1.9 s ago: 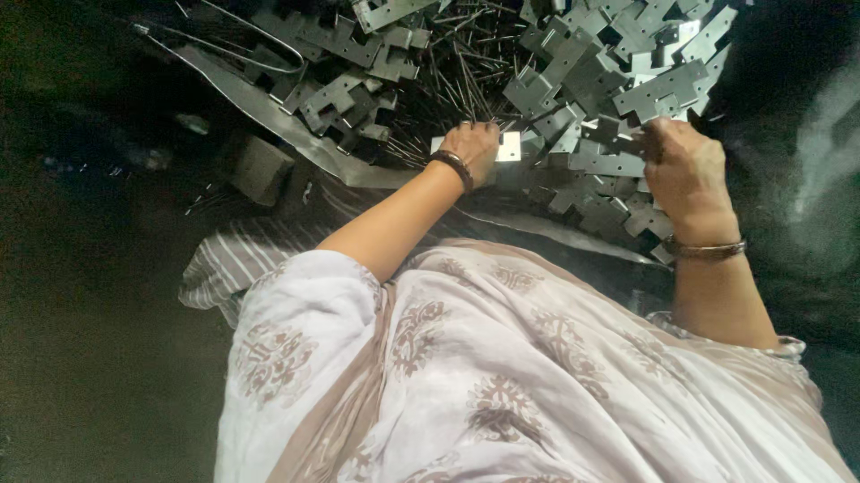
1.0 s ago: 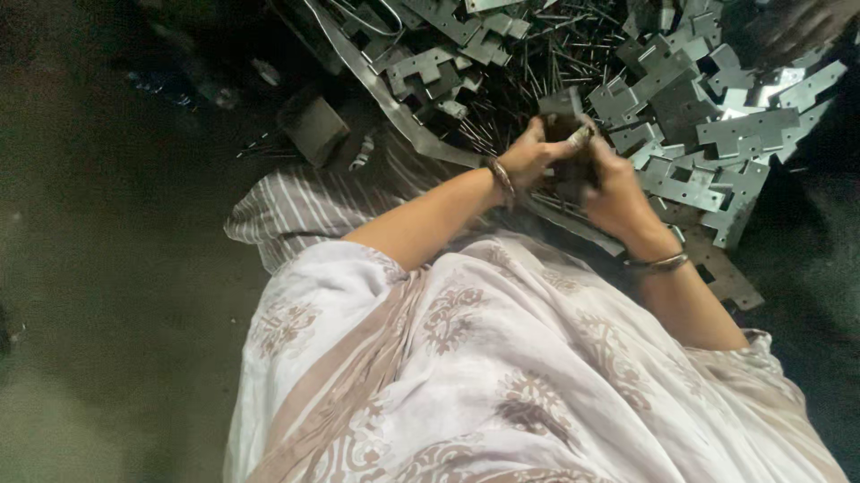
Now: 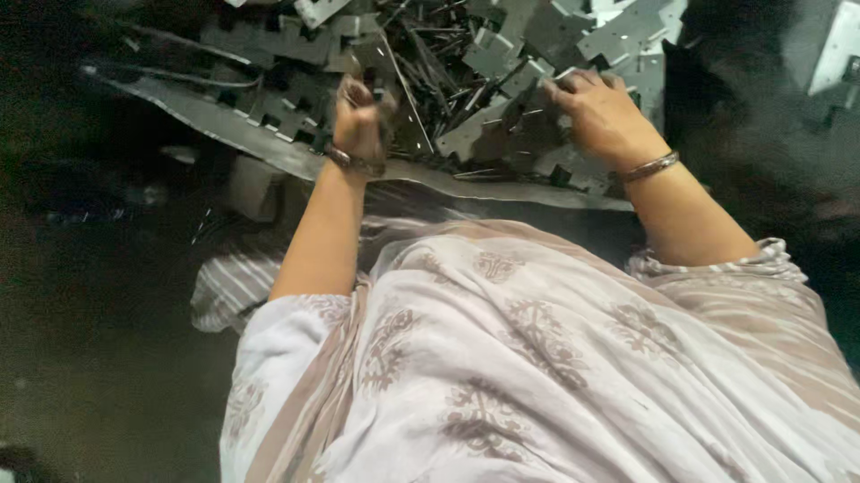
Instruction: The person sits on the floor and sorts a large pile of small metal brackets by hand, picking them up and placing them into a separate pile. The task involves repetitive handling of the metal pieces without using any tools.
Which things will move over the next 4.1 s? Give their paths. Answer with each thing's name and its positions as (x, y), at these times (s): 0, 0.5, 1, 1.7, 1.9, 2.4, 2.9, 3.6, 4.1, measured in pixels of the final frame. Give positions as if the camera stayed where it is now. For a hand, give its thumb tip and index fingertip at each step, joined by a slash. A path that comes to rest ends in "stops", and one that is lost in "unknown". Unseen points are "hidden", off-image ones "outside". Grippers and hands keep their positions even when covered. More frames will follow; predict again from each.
notched metal hinge plate: (368, 83) (412, 68) (406, 63) (453, 111) (489, 94) (731, 51) hidden hidden hidden
notched metal hinge plate: hidden (624, 71) (592, 97) (510, 71) (505, 104) (748, 54) hidden hidden hidden
notched metal hinge plate: hidden hidden hidden hidden hidden hidden (339, 55) (384, 85) (419, 112)
notched metal hinge plate: hidden hidden hidden hidden hidden hidden hidden (611, 97) (544, 63)
left hand: (382, 98)/(388, 58) (418, 73)/(419, 56) (416, 72)/(432, 54) (437, 78)/(465, 57) (489, 67)/(496, 69) (348, 119)/(337, 95) (298, 49)/(323, 38) (402, 94)/(405, 85) (406, 87)/(420, 67)
right hand: (579, 130)/(555, 87) (623, 79)/(619, 62) (580, 111)/(579, 95) (519, 103)/(530, 75) (506, 133)/(496, 87) (739, 86)/(776, 73) (604, 115)/(596, 71) (605, 116)/(597, 81) (534, 77)/(540, 16)

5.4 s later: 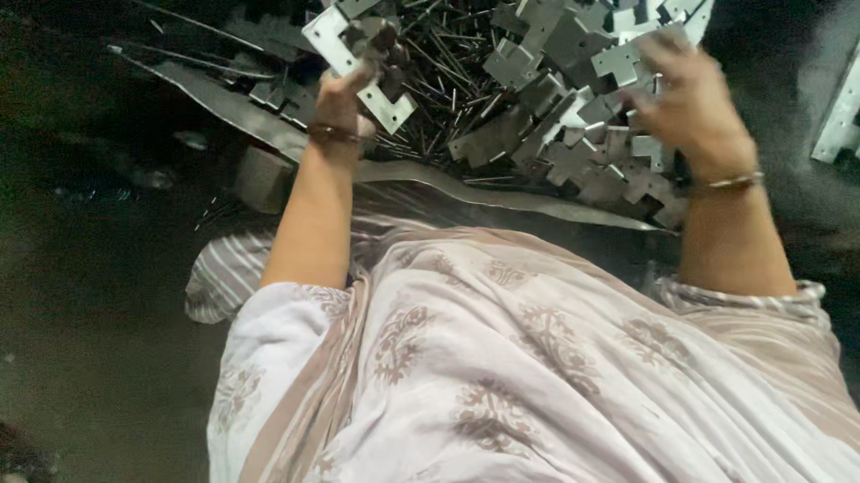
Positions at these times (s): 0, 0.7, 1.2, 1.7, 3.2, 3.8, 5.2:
notched metal hinge plate: (356, 70) (407, 136) (389, 93) (532, 102) hidden hidden hidden
notched metal hinge plate: hidden (596, 61) (592, 82) (549, 96) hidden hidden hidden
notched metal hinge plate: hidden hidden hidden hidden (424, 85) (392, 100) hidden
notched metal hinge plate: hidden hidden hidden hidden (524, 8) (627, 47) hidden
left hand: (392, 64)/(378, 56) (411, 144)/(419, 139) (404, 71)/(416, 59) (479, 128)/(476, 92) (432, 107)/(421, 71) (400, 75)/(403, 52) (211, 62)/(263, 38)
right hand: (640, 105)/(655, 53) (593, 70)/(579, 65) (578, 91)/(589, 61) (567, 121)/(552, 85) (545, 49)/(536, 42) (645, 65)/(650, 51) (814, 123)/(822, 93)

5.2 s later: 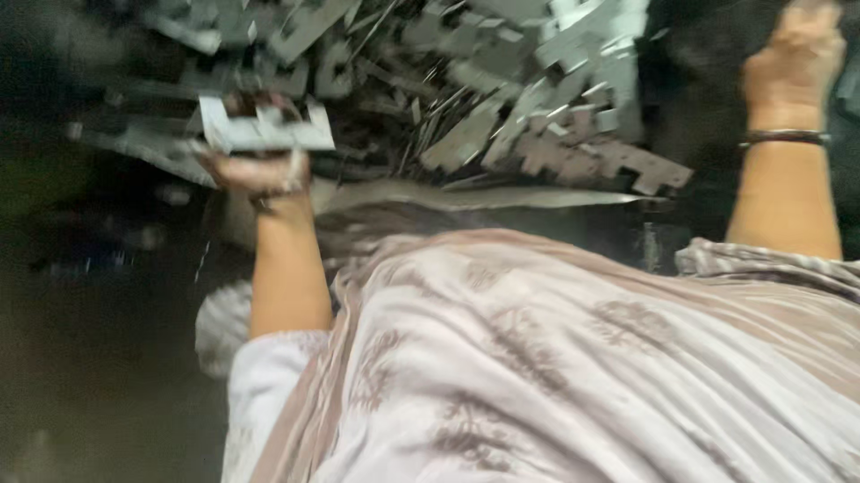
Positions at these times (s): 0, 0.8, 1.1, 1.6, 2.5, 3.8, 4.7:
notched metal hinge plate: (266, 129) (365, 130) (331, 151) (459, 97) (807, 48) stops
notched metal hinge plate: hidden (555, 57) (495, 91) (471, 93) (825, 51) stops
notched metal hinge plate: hidden hidden hidden hidden (377, 86) (365, 93) outside
notched metal hinge plate: hidden hidden hidden hidden hidden (529, 59) outside
left hand: (189, 139)/(231, 105) (372, 138)/(374, 128) (334, 132)/(336, 119) (444, 103)/(443, 68) (361, 77)/(373, 74) (390, 92)/(387, 76) (349, 128)/(348, 103)
right hand: (791, 56)/(792, 26) (561, 54)/(558, 42) (501, 100)/(503, 59) (504, 111)/(485, 69) (558, 91)/(565, 69) (536, 96)/(529, 54) outside

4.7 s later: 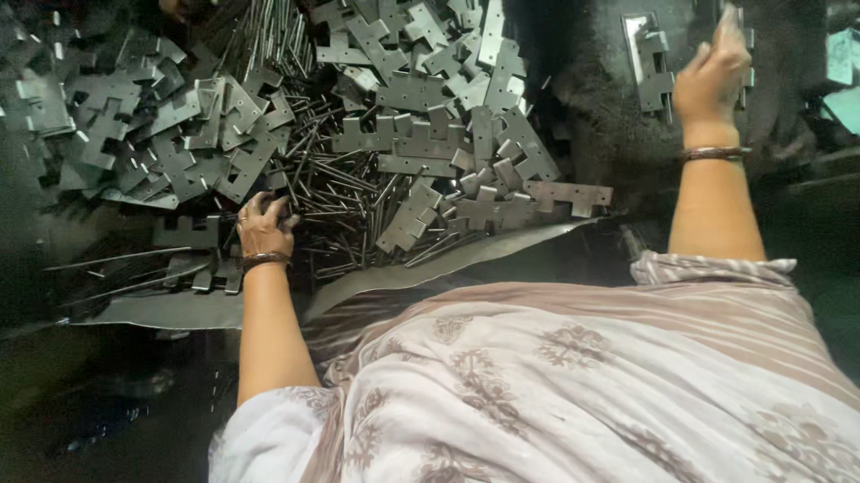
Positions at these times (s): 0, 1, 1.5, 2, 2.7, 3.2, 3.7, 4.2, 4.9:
notched metal hinge plate: hidden (295, 210) (313, 169) (267, 196) (437, 160) (588, 65) hidden hidden hidden
notched metal hinge plate: hidden (349, 83) (344, 77) (413, 66) (447, 160) (601, 66) hidden hidden hidden
notched metal hinge plate: hidden hidden hidden hidden hidden hidden (290, 252) (208, 257) (264, 228)
notched metal hinge plate: hidden hidden hidden hidden hidden hidden hidden (407, 156) (397, 186)
left hand: (295, 229)/(287, 208) (308, 246)/(285, 208) (323, 186)/(306, 162) (289, 181)/(305, 182) (286, 233)/(263, 231) (272, 275)/(240, 239) (285, 254)/(281, 243) (227, 274)/(214, 249) (279, 217)/(283, 212)
right hand: (703, 36)/(719, 11) (362, 144)/(349, 108) (366, 131)/(343, 105) (408, 80)/(382, 53) (441, 154)/(424, 129) (557, 93)/(565, 70) (440, 202)/(428, 165) (434, 184)/(418, 141) (418, 176)/(396, 171)

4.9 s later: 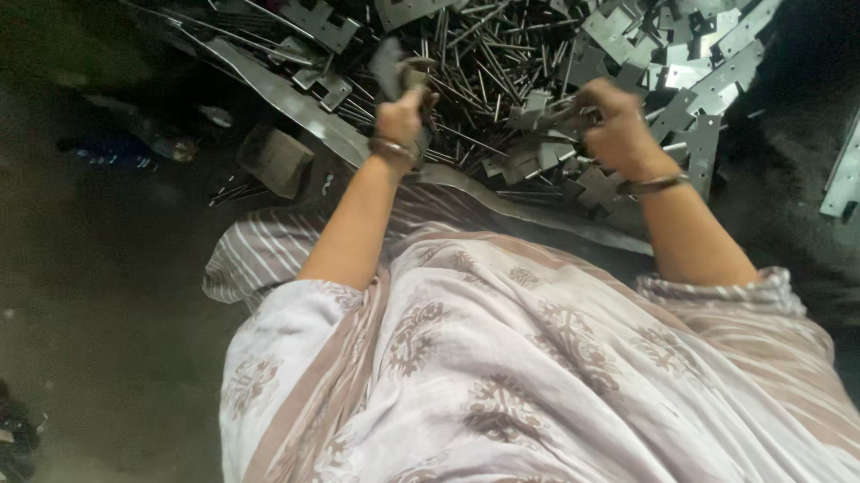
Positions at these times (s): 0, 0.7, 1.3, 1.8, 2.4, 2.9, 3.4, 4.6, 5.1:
U-shaped metal tongs: (255, 31) (255, 31) (255, 31) hidden hidden hidden hidden outside outside
notched metal hinge plate: (400, 87) (507, 146) (852, 159) hidden hidden hidden hidden hidden hidden
notched metal hinge plate: (558, 123) (517, 156) outside hidden hidden hidden hidden hidden hidden
left hand: (421, 85)/(425, 84) (500, 116)/(521, 123) (379, 142)/(387, 119) (266, 151)/(272, 140) (337, 157)/(349, 149) (363, 167)/(378, 160) (320, 186)/(329, 169) (310, 189)/(325, 165) (310, 181)/(320, 158)
right hand: (585, 126)/(570, 108) (528, 176)/(523, 129) (831, 188)/(835, 164) (545, 149)/(518, 113) (435, 81)/(431, 46) unknown

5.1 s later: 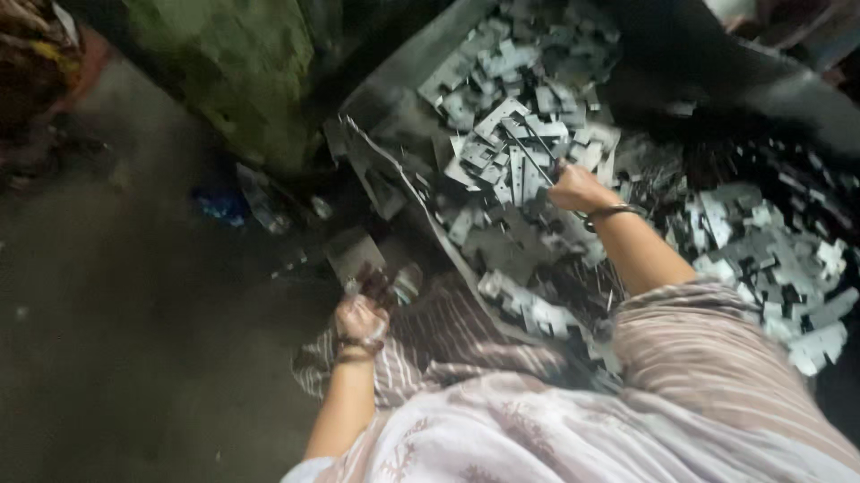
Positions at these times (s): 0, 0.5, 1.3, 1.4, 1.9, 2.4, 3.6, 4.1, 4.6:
U-shaped metal tongs: (531, 150) (588, 265) (605, 208) (636, 236) (605, 214) hidden (602, 294) hidden hidden
left hand: (351, 287)/(365, 268) (329, 290)/(347, 268) (329, 280)/(342, 259) (325, 281)/(338, 257) (324, 275)/(334, 253) (341, 280)/(350, 274) (295, 256)/(302, 238) (307, 258)/(317, 239) (501, 247)/(505, 209)
right hand: (553, 189)/(558, 166) (613, 311)/(618, 256) (612, 256)/(630, 225) (641, 287)/(658, 251) (610, 251)/(634, 206) (481, 180)/(486, 168) (627, 317)/(645, 277) (440, 250)/(453, 231) (660, 318)/(680, 279)

